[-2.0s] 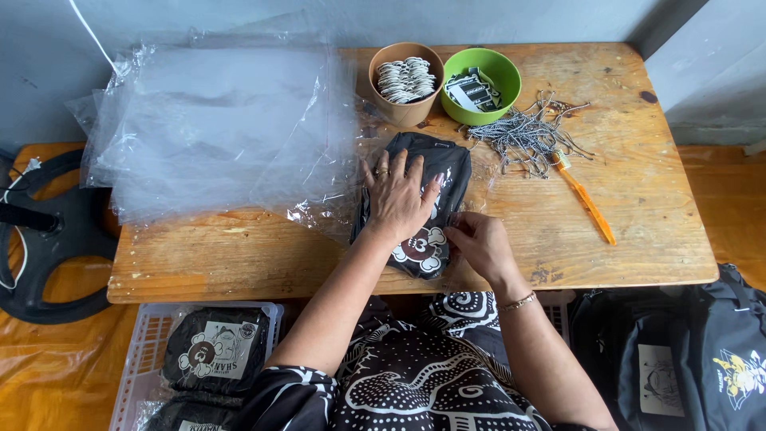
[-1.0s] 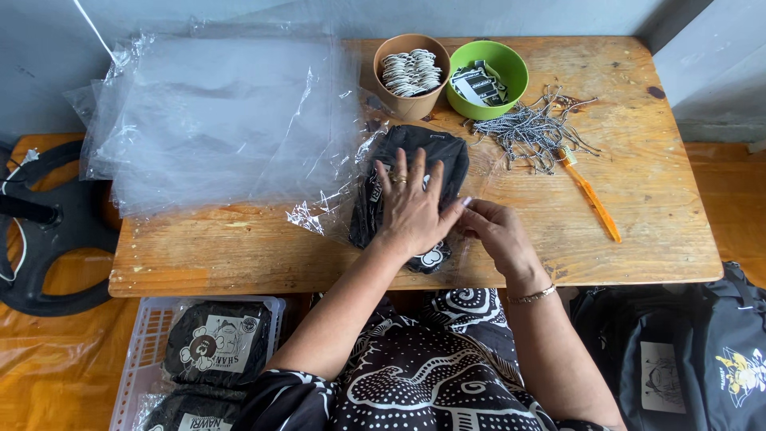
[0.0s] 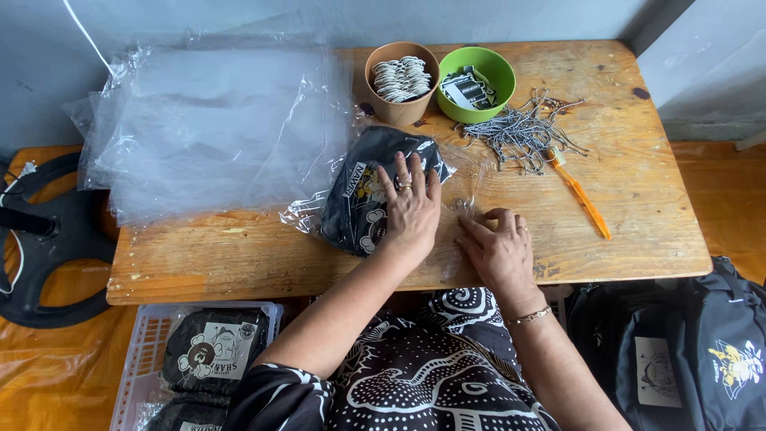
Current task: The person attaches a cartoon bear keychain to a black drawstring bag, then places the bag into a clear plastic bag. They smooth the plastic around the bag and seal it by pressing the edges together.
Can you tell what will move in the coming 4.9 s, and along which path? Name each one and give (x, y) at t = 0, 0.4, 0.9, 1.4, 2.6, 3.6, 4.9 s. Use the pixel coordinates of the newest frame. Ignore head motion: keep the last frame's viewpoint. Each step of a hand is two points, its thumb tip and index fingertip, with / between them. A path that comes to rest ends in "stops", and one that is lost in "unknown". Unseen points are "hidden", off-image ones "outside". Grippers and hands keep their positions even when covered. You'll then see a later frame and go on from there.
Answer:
black printed pouch with bear tag: (383, 192) (401, 193) (432, 205) (413, 196) (444, 207) (432, 207) (416, 202)
clear plastic bag: (390, 199) (401, 199) (410, 205) (400, 199) (432, 203) (435, 205) (426, 200)
left hand: (419, 217)/(431, 174) (461, 213)/(453, 177) (490, 200)/(470, 173) (486, 195)/(471, 171) (463, 172)/(446, 147) (491, 204)/(468, 165) (487, 199)/(470, 166)
right hand: (461, 240)/(463, 219) (484, 232)/(485, 215) (484, 203)/(478, 203) (494, 171)/(466, 175) (497, 183)/(495, 195) (500, 184)/(490, 193) (523, 164)/(466, 189)

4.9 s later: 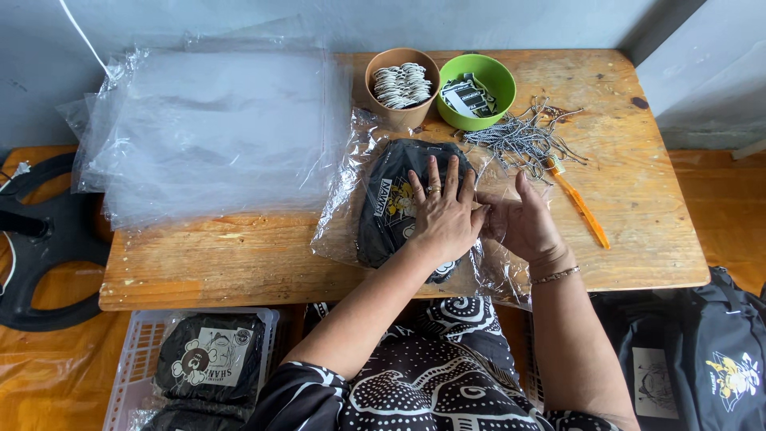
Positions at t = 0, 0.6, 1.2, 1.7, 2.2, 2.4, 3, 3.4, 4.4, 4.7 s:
black printed pouch with bear tag: (416, 210) (414, 209) (413, 208) (415, 209) (413, 211) (413, 211) (409, 208) (443, 209) (418, 196) (417, 193)
clear plastic bag: (426, 208) (426, 208) (427, 207) (427, 206) (426, 207) (426, 207) (421, 205) (450, 210) (443, 202) (443, 200)
left hand: (488, 208)/(471, 174) (497, 212)/(481, 185) (481, 182)/(474, 181) (457, 180)/(445, 159) (456, 182)/(446, 165) (456, 183)/(446, 163) (473, 183)/(452, 162) (490, 195)/(463, 165) (493, 192)/(470, 162) (483, 187)/(461, 160)
right hand: (525, 174)/(467, 197) (533, 181)/(492, 186) (493, 208)/(479, 187) (477, 192)/(473, 191) (471, 192)/(470, 182) (464, 199)/(467, 196) (459, 199)/(456, 200) (494, 191)/(491, 197) (475, 202)/(475, 187) (471, 197)/(470, 183)

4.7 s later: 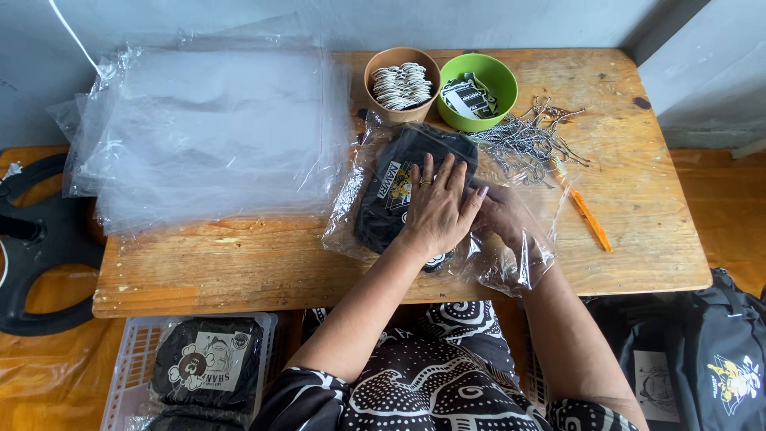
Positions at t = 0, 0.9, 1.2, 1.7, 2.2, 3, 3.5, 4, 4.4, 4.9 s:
black printed pouch with bear tag: (416, 196) (392, 197) (390, 195) (394, 197) (397, 198) (405, 207) (409, 203) (406, 206) (404, 206) (405, 217)
clear plastic bag: (443, 204) (440, 207) (436, 205) (443, 208) (450, 209) (459, 201) stops
left hand: (484, 192)/(461, 163) (471, 192)/(447, 163) (450, 179)/(437, 156) (438, 204)/(439, 174) (439, 209)/(443, 173) (431, 183)/(437, 152) (441, 176)/(443, 152) (442, 166)/(447, 150) (448, 151)/(429, 133) (437, 152)/(422, 141)
right hand: (471, 200)/(470, 185) (444, 220)/(456, 209) (451, 218)/(458, 221) (459, 232)/(445, 207) (501, 234)/(489, 213) (452, 180)/(455, 154) (442, 190)/(446, 161) (432, 204)/(445, 170) (405, 234)/(439, 190) (420, 230)/(446, 184)

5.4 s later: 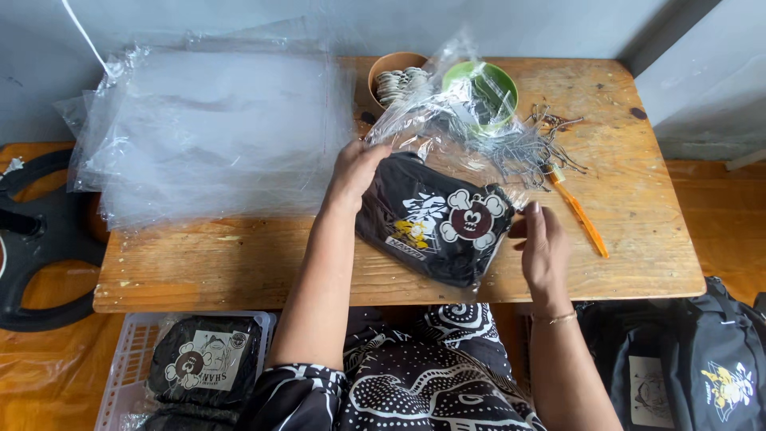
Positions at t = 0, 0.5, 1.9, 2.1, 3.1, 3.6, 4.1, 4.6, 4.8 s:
black printed pouch with bear tag: (433, 219) (440, 231) (449, 223) (449, 218) (458, 193) (446, 233) (438, 233) (442, 218) (441, 214)
clear plastic bag: (443, 174) (439, 187) (450, 185) (450, 184) (453, 176) (444, 222) (440, 225) (451, 211) (449, 208)
left hand: (392, 150)/(383, 155) (396, 163)/(383, 165) (405, 161)/(402, 159) (405, 156)/(401, 155) (367, 166)/(385, 173) (373, 229)/(386, 230) (376, 231)/(371, 225) (399, 244)/(382, 204) (387, 220)/(386, 217)
right hand: (534, 202)/(516, 214) (517, 171)/(511, 180) (528, 175)/(535, 171) (526, 184)/(534, 168) (567, 184)/(568, 184) (544, 259)/(535, 251) (526, 244)/(518, 234) (537, 186)/(522, 189) (541, 178)/(527, 182)

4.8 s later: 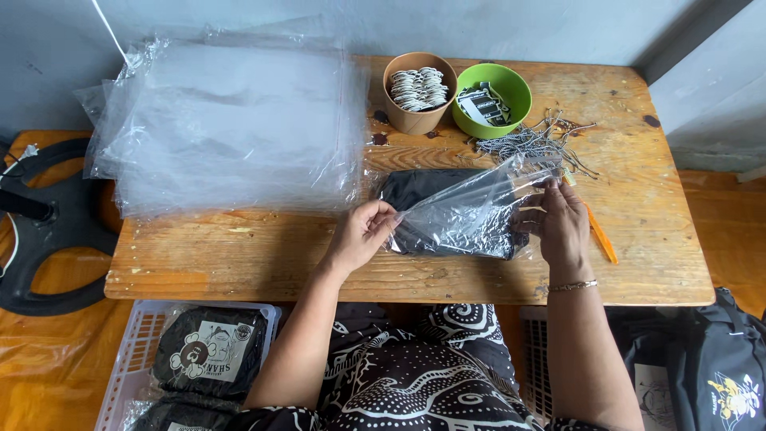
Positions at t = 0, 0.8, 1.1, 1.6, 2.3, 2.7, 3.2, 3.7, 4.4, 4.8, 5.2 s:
clear plastic bag: (460, 208) (461, 192) (451, 192) (446, 192) (447, 197) (446, 201) (445, 201) stops
left hand: (398, 217)/(397, 215) (381, 201)/(385, 209) (369, 193)/(362, 199) (382, 180)/(366, 192) (367, 199)/(366, 205) (373, 209)/(365, 202) (374, 210)/(365, 208) (401, 200)/(398, 185) (442, 197)/(431, 172) (434, 194)/(429, 172) (423, 194)/(425, 172)
right hand: (552, 182)/(538, 186) (561, 160)/(545, 172) (555, 153)/(525, 167) (520, 187)/(512, 203) (526, 187)/(515, 208) (511, 192)/(525, 209) (514, 187)/(524, 208) (513, 178)/(535, 164) (437, 194)/(459, 162) (449, 187)/(460, 164) (464, 190)/(463, 164)

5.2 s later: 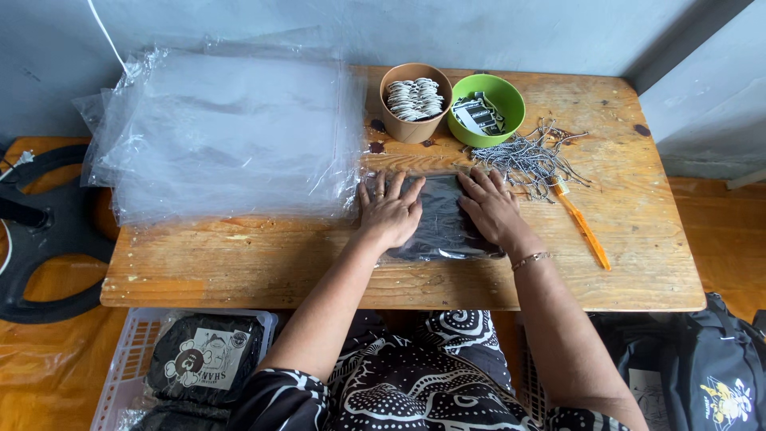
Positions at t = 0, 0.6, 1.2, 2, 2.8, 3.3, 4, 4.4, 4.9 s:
left hand: (419, 203)/(422, 181) (413, 207)/(405, 180) (395, 226)/(402, 222) (443, 209)/(434, 180) (440, 219)/(433, 184) (441, 222)/(435, 183) (441, 213)/(431, 188) (503, 199)/(478, 173) (413, 197)/(392, 166)
right hand: (459, 199)/(459, 174) (468, 200)/(479, 181) (494, 225)/(493, 221) (447, 203)/(468, 171) (445, 210)/(467, 177) (401, 205)/(418, 172) (462, 203)/(485, 169) (474, 210)/(484, 170) (459, 204)/(487, 170)

